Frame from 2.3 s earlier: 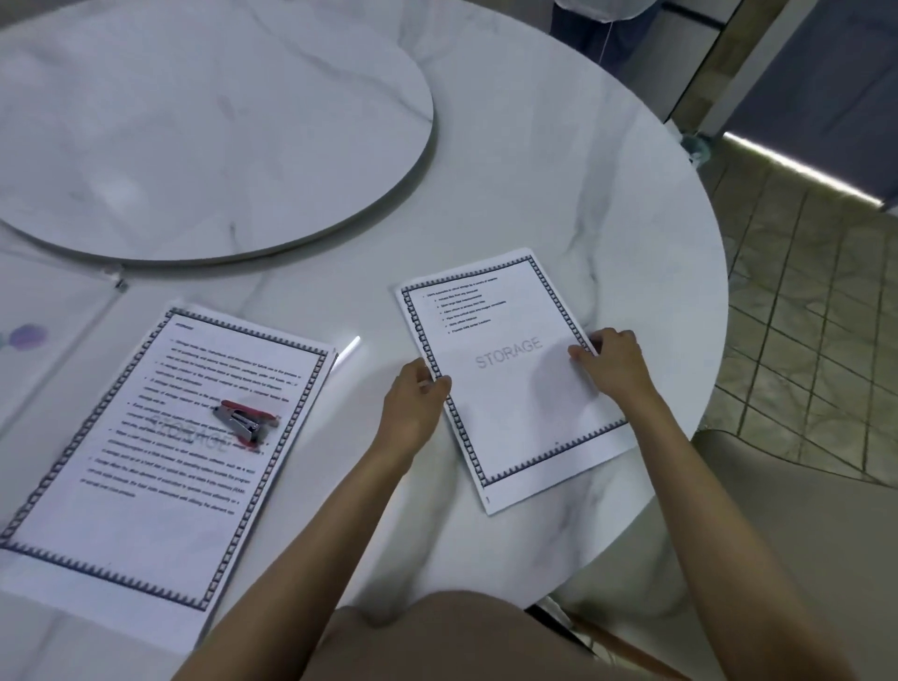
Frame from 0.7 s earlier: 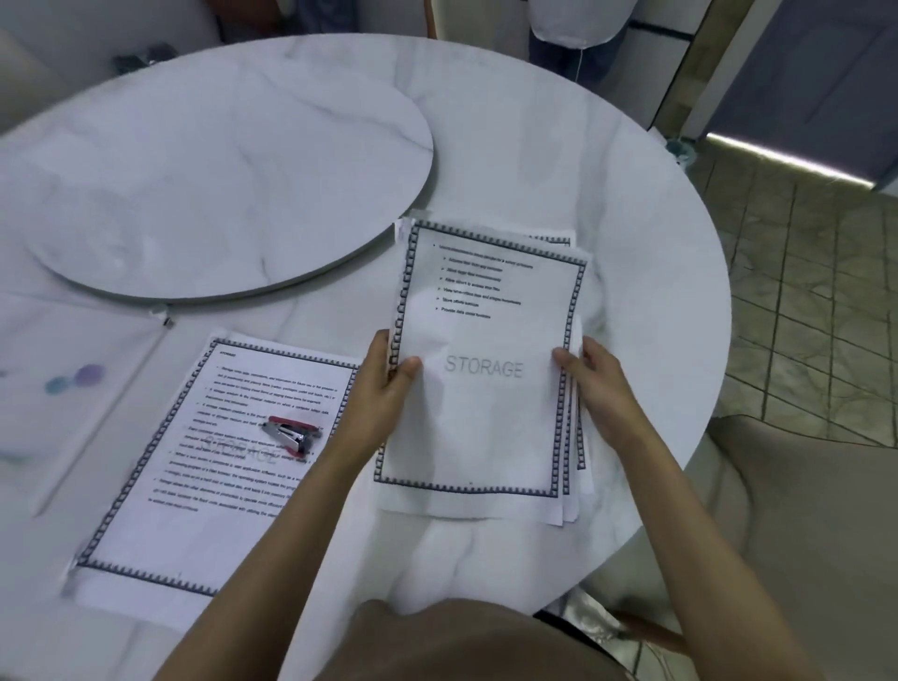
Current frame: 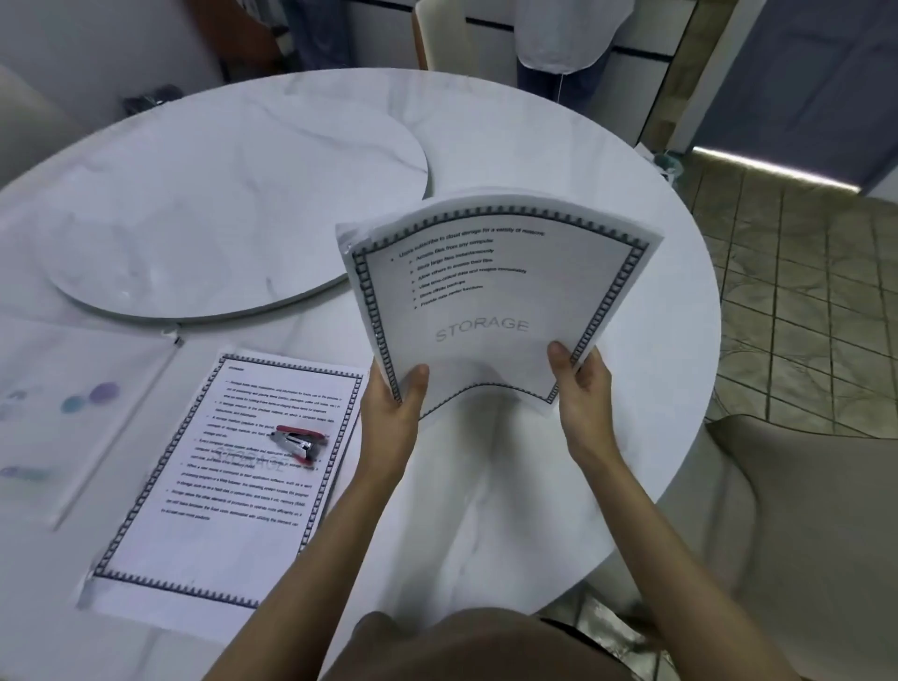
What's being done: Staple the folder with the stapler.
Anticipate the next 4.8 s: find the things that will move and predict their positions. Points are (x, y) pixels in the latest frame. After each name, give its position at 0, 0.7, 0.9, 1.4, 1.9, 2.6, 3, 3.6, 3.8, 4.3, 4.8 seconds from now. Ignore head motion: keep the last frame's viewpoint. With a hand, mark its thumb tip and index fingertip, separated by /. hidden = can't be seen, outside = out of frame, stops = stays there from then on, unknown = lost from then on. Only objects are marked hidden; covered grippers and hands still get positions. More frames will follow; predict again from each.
STORAGE papers with short bullet list: (488, 312) (480, 316) (463, 305) (322, 325) (186, 411) (181, 509) (174, 508) (120, 508) (98, 514) (46, 522) (40, 521)
small red stapler: (299, 444) (299, 444) (299, 444) hidden hidden (301, 447) (305, 440) (241, 383) (144, 366) (103, 365) (88, 366)
left hand: (431, 363)/(408, 338) (410, 362)/(407, 364) (393, 357)/(391, 350) (200, 316)/(199, 321) (26, 305)/(33, 307) (116, 380)/(134, 381) (111, 382)/(130, 384) (96, 375)/(98, 380) (86, 380)/(95, 384) (60, 395)/(37, 396) (58, 390)/(37, 393)
right hand: (549, 341)/(547, 323) (545, 346)/(538, 337) (540, 333)/(534, 319) (417, 345)/(413, 342) (290, 414)/(286, 405) (299, 449)/(314, 431) (290, 455)/(304, 417) (235, 399)/(231, 377) (134, 382)/(130, 359) (89, 377)/(96, 357) (76, 379)/(77, 354)

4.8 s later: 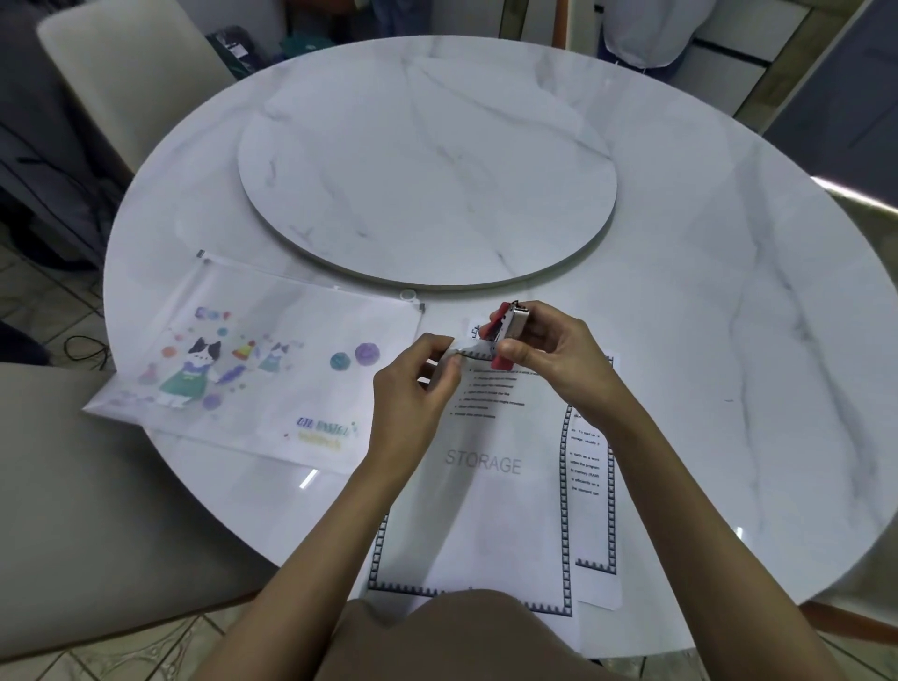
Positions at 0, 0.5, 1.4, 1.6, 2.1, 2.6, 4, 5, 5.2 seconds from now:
STORAGE papers with short bullet list: (481, 475) (486, 477) (487, 479) (487, 479) (497, 474) (501, 474) stops
small red stapler: (505, 331) (503, 337) (496, 341) (494, 341) (508, 328) (501, 323) (534, 316) (517, 323) (516, 325)
left hand: (460, 351)/(466, 353) (473, 351)/(482, 350) (461, 347)/(467, 352) (467, 348)/(474, 353) (467, 367)/(454, 400) (471, 364)/(472, 393) (468, 362)/(462, 396) (478, 367)/(478, 390) (477, 366)/(478, 389)
right hand: (494, 342)/(491, 318) (489, 339)/(486, 326) (485, 380)/(480, 330) (481, 377)/(478, 326) (487, 365)/(488, 322) (480, 361)/(481, 315) (513, 357)/(515, 309) (497, 367)/(497, 314) (494, 369)/(494, 316)

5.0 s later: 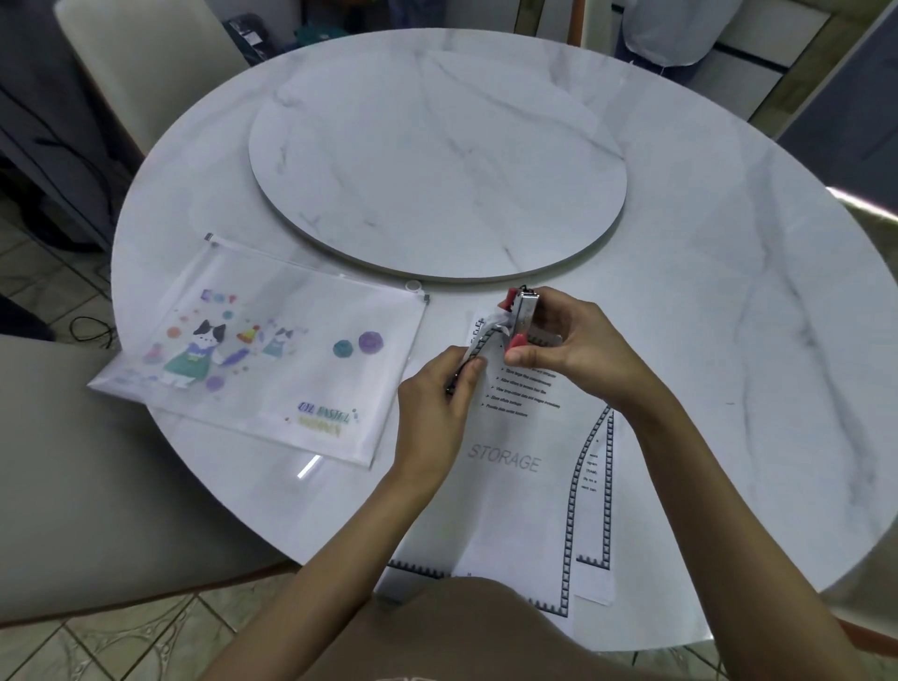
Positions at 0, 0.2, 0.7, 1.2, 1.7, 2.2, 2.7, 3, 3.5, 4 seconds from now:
STORAGE papers with short bullet list: (501, 468) (502, 468) (502, 467) (499, 462) (504, 462) (507, 463) (499, 465) (519, 455) (521, 435) (523, 467)
small red stapler: (521, 313) (520, 314) (519, 315) (522, 314) (531, 321) (579, 308) (665, 407) (696, 433) stops
left hand: (480, 356)/(478, 379) (479, 355)/(479, 378) (479, 354)/(483, 372) (494, 343)/(492, 316) (516, 347)/(509, 324) (472, 402)/(476, 392) (440, 410)/(438, 402) (460, 387)/(458, 372) (465, 392)/(444, 368) (476, 403)/(461, 389)
right hand: (498, 357)/(500, 303) (496, 358)/(498, 305) (493, 355)/(498, 305) (493, 347)/(501, 305) (510, 347)/(514, 314) (549, 332)/(563, 300) (644, 426)/(664, 394) (680, 451)/(697, 439) (617, 428)/(626, 411) (602, 433)/(593, 433)

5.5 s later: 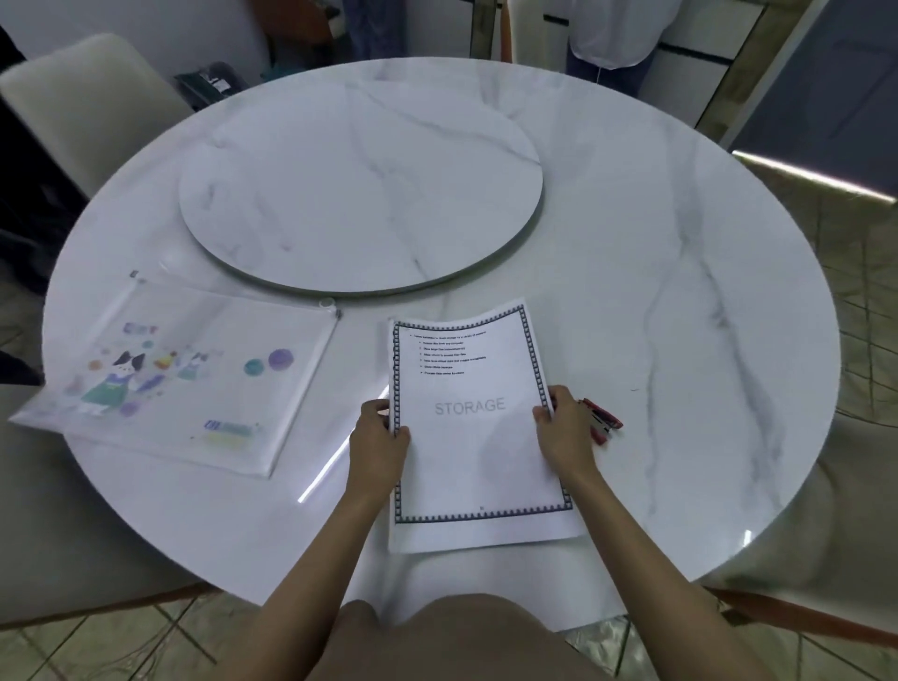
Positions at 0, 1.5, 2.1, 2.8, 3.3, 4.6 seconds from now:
clear zip folder with cat print: (187, 372) (190, 371) (213, 416) (277, 450) (311, 428) (337, 452)
left hand: (402, 425)/(389, 404) (166, 451)/(130, 429) (110, 498)/(111, 464) (155, 485)/(135, 477) (177, 457)/(171, 441) (214, 435)/(218, 434)
right hand: (543, 408)/(541, 395) (312, 341)/(316, 326) (321, 398)/(329, 390) (348, 379)/(333, 385) (373, 363)/(351, 355) (519, 420)/(557, 414)

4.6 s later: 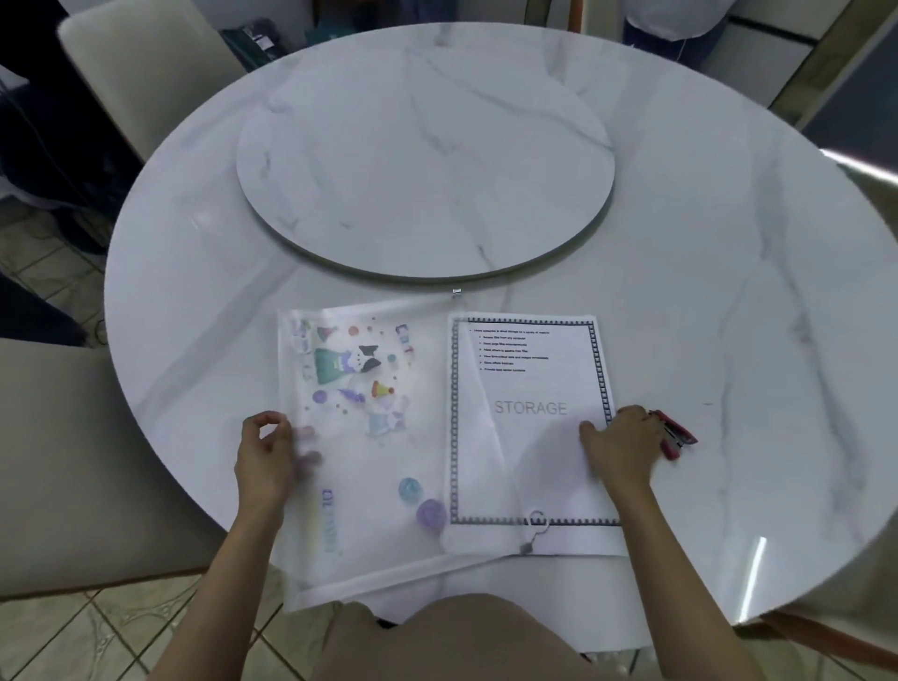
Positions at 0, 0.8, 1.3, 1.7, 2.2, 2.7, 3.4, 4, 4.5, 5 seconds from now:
STORAGE papers with short bullet list: (532, 425) (522, 426) (555, 406) (676, 378) (660, 390) (617, 401) (559, 437) (566, 428) (538, 423) (541, 418)
clear zip folder with cat print: (393, 442) (400, 436) (392, 434) (401, 436) (399, 437) (399, 432) (402, 428) (404, 432) (423, 417) (421, 417)
left hand: (279, 419)/(281, 418) (305, 415)/(287, 393) (489, 422)/(450, 374) (506, 444)/(451, 392) (493, 449)/(466, 403) (499, 445)/(471, 405) (498, 446)/(473, 399) (503, 442)/(491, 399) (491, 429)/(476, 385) (316, 404)/(296, 392)
right hand: (584, 426)/(622, 423) (586, 422)/(574, 419) (632, 399)/(625, 417) (761, 407)/(750, 426) (730, 430)/(721, 420) (686, 437)/(678, 430) (632, 450)/(624, 428) (637, 434)/(627, 416) (602, 424)/(590, 416) (612, 417)/(599, 404)

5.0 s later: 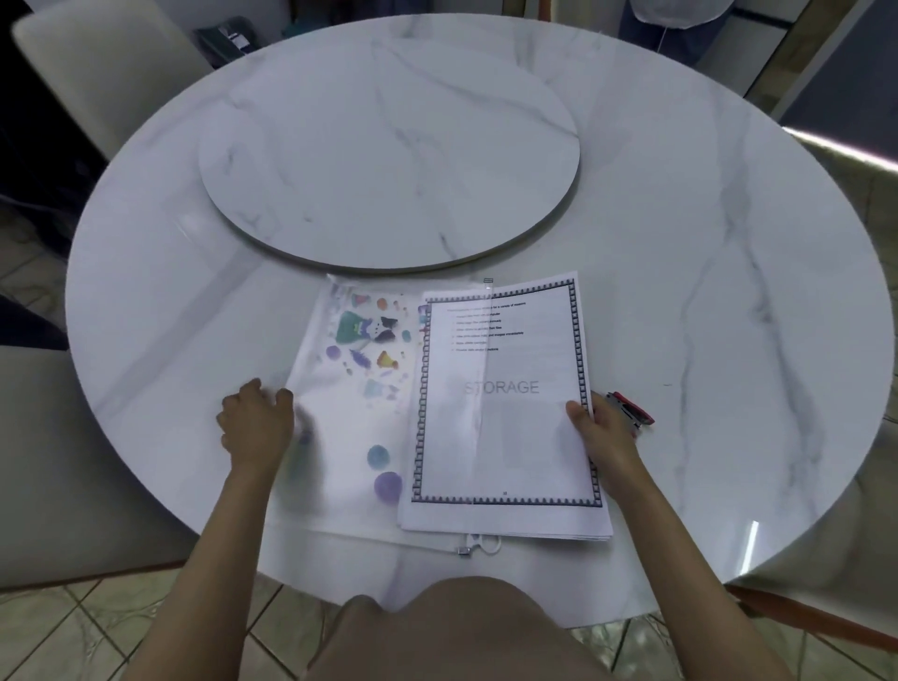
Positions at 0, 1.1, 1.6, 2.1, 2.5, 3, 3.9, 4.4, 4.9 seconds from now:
STORAGE papers with short bullet list: (502, 404) (458, 337) (435, 325) (427, 367) (416, 420) (416, 420) (421, 395) (415, 396) (434, 406)
clear zip folder with cat print: (386, 407) (415, 333) (435, 317) (430, 369) (416, 419) (412, 420) (421, 398) (415, 399) (431, 408)
left hand: (276, 397)/(258, 386) (284, 351)/(299, 350) (292, 332)/(309, 327) (323, 368)/(321, 358) (340, 416)/(322, 383) (489, 567)/(503, 496) (499, 500)/(509, 476) (495, 492)/(511, 474) (508, 496)/(521, 476)
right hand: (569, 400)/(559, 388) (535, 332)/(541, 346) (527, 334)/(510, 327) (496, 383)/(491, 379) (546, 437)/(533, 428) (544, 472)/(535, 463) (525, 478)/(525, 487) (524, 434)/(520, 436) (520, 348)/(525, 352)

